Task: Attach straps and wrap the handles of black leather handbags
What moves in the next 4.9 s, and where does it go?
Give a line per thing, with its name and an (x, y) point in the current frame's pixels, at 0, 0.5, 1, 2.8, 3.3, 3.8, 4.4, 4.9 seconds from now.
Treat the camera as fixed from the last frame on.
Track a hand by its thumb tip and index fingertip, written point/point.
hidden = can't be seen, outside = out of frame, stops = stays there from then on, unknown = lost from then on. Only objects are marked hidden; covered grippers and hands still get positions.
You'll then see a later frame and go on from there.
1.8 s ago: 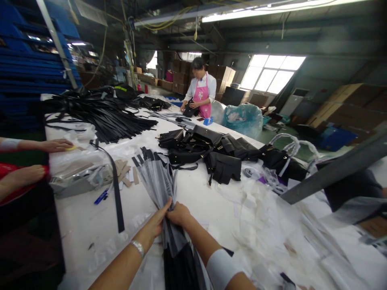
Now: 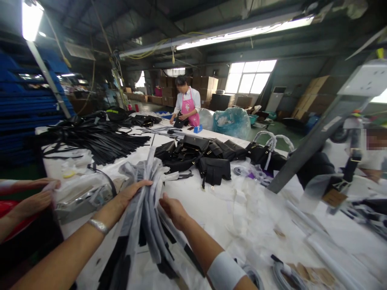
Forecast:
bundle of black straps in translucent sleeves: (145, 205) (224, 188) (228, 234) (255, 279) stops
left hand: (153, 186)/(156, 189) (217, 165)/(223, 166) (231, 236)/(240, 229) outside outside unknown
right hand: (166, 191)/(156, 203) (286, 189)/(249, 172) (270, 285)/(272, 287) unknown

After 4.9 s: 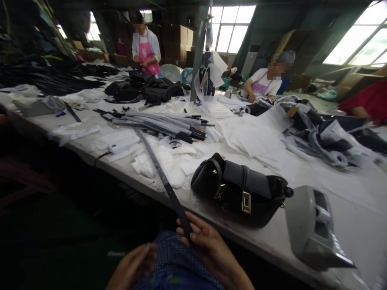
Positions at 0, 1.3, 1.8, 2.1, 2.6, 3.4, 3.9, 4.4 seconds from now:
single black strap in translucent sleeve: (158, 169) (154, 185) (155, 186) (159, 182) (161, 175) (180, 181) (176, 180) (205, 187)
right hand: (192, 237)/(185, 215) (199, 251)/(196, 240) (198, 255)/(198, 241) (204, 252)/(197, 248) (206, 256)/(200, 252) (211, 234)/(206, 221) (243, 235)/(234, 228) (305, 201)/(300, 188)

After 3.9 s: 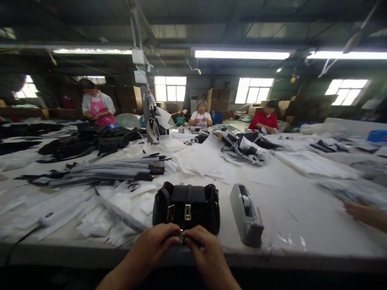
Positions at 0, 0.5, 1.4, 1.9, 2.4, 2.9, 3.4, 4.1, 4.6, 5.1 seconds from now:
single black strap in translucent sleeve: (124, 216) (147, 210) (166, 200) (173, 197) (178, 199) (164, 204) (138, 188) (142, 190) (154, 194) (157, 193)
left hand: (180, 241)/(183, 236) (199, 187)/(199, 190) (215, 187)/(211, 187) (219, 188)/(215, 189) (220, 189)/(213, 191) (215, 173)/(203, 182) (179, 166)/(176, 176) (193, 175)/(191, 181) (214, 185)/(213, 186) (213, 185)/(213, 184)
right hand: (186, 239)/(179, 237) (221, 194)/(219, 186) (217, 197)/(217, 190) (217, 198)/(219, 191) (221, 197)/(221, 189) (223, 176)/(215, 176) (236, 177)/(234, 180) (221, 176)/(219, 180) (219, 196)/(220, 186) (215, 195)/(216, 190)

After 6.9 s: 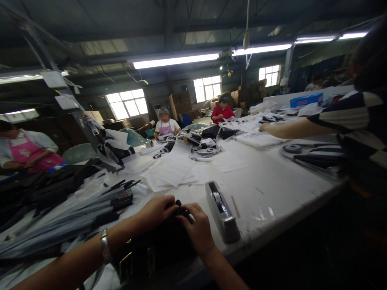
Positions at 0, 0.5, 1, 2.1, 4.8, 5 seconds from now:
single black strap in translucent sleeve: (100, 254) (106, 238) (100, 245) (101, 244) (96, 250) (100, 251)
left hand: (177, 208)/(174, 210) (179, 219)/(183, 212) (179, 223)/(182, 216) (179, 223)/(183, 216) (186, 210)/(179, 219) (184, 209)/(179, 218)
right hand: (180, 217)/(180, 209) (182, 215)/(183, 213) (182, 217)/(185, 219) (180, 218)/(183, 219) (184, 217)/(183, 218) (186, 216)/(183, 216)

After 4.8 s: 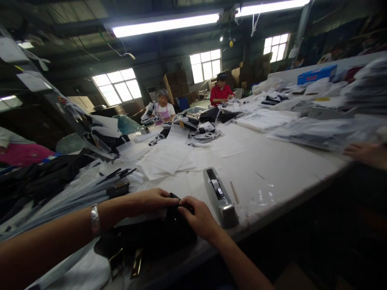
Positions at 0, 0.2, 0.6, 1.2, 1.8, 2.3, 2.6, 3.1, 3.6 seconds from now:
single black strap in translucent sleeve: (76, 254) (81, 254) (89, 249) (78, 268) outside outside outside outside (44, 289)
black leather handbag with gold clasp: (148, 240) (150, 240) (150, 238) (146, 241) (145, 249) (142, 253) (145, 249) (146, 247) (148, 241)
left hand: (180, 202)/(174, 210) (179, 200)/(174, 209) (179, 203)/(172, 209) (173, 214)/(169, 213) (167, 224)/(163, 222) (166, 232)/(165, 226) (167, 231)/(168, 219) (166, 233)/(172, 216) (144, 211)/(152, 206)
right hand: (180, 209)/(178, 209) (182, 207)/(178, 207) (181, 208)/(181, 207) (176, 214)/(177, 216) (174, 225)/(175, 224) (173, 230)/(176, 230) (174, 230)/(174, 226) (172, 229)/(173, 227) (177, 216)/(174, 213)

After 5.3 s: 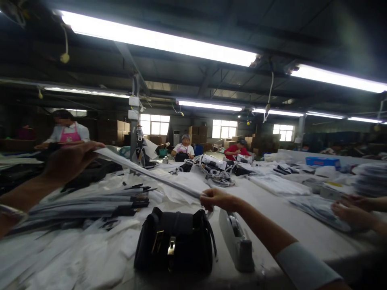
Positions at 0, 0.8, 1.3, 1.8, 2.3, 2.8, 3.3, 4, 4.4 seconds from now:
single black strap in translucent sleeve: (151, 174) (212, 173) (257, 219) (248, 241) (227, 272) (219, 264) (215, 259) (220, 241) (212, 263)
black leather handbag with gold clasp: (174, 243) (174, 243) (174, 243) (175, 241) (169, 246) (168, 245) (166, 245) (167, 243) (162, 246)
left hand: (106, 149)/(104, 145) (142, 130)/(143, 126) (176, 171)/(176, 165) (161, 236)/(166, 241) (164, 209)/(167, 200) (169, 200)/(175, 195) (149, 187)/(151, 185) (145, 185)/(147, 184) (159, 192)/(163, 190)
right hand: (200, 199)/(203, 207) (184, 124)/(177, 139) (179, 162)/(183, 180) (196, 189)/(195, 190) (176, 217)/(180, 228) (173, 189)/(172, 190) (186, 213)/(187, 221) (191, 214)/(190, 212) (144, 180)/(148, 184)

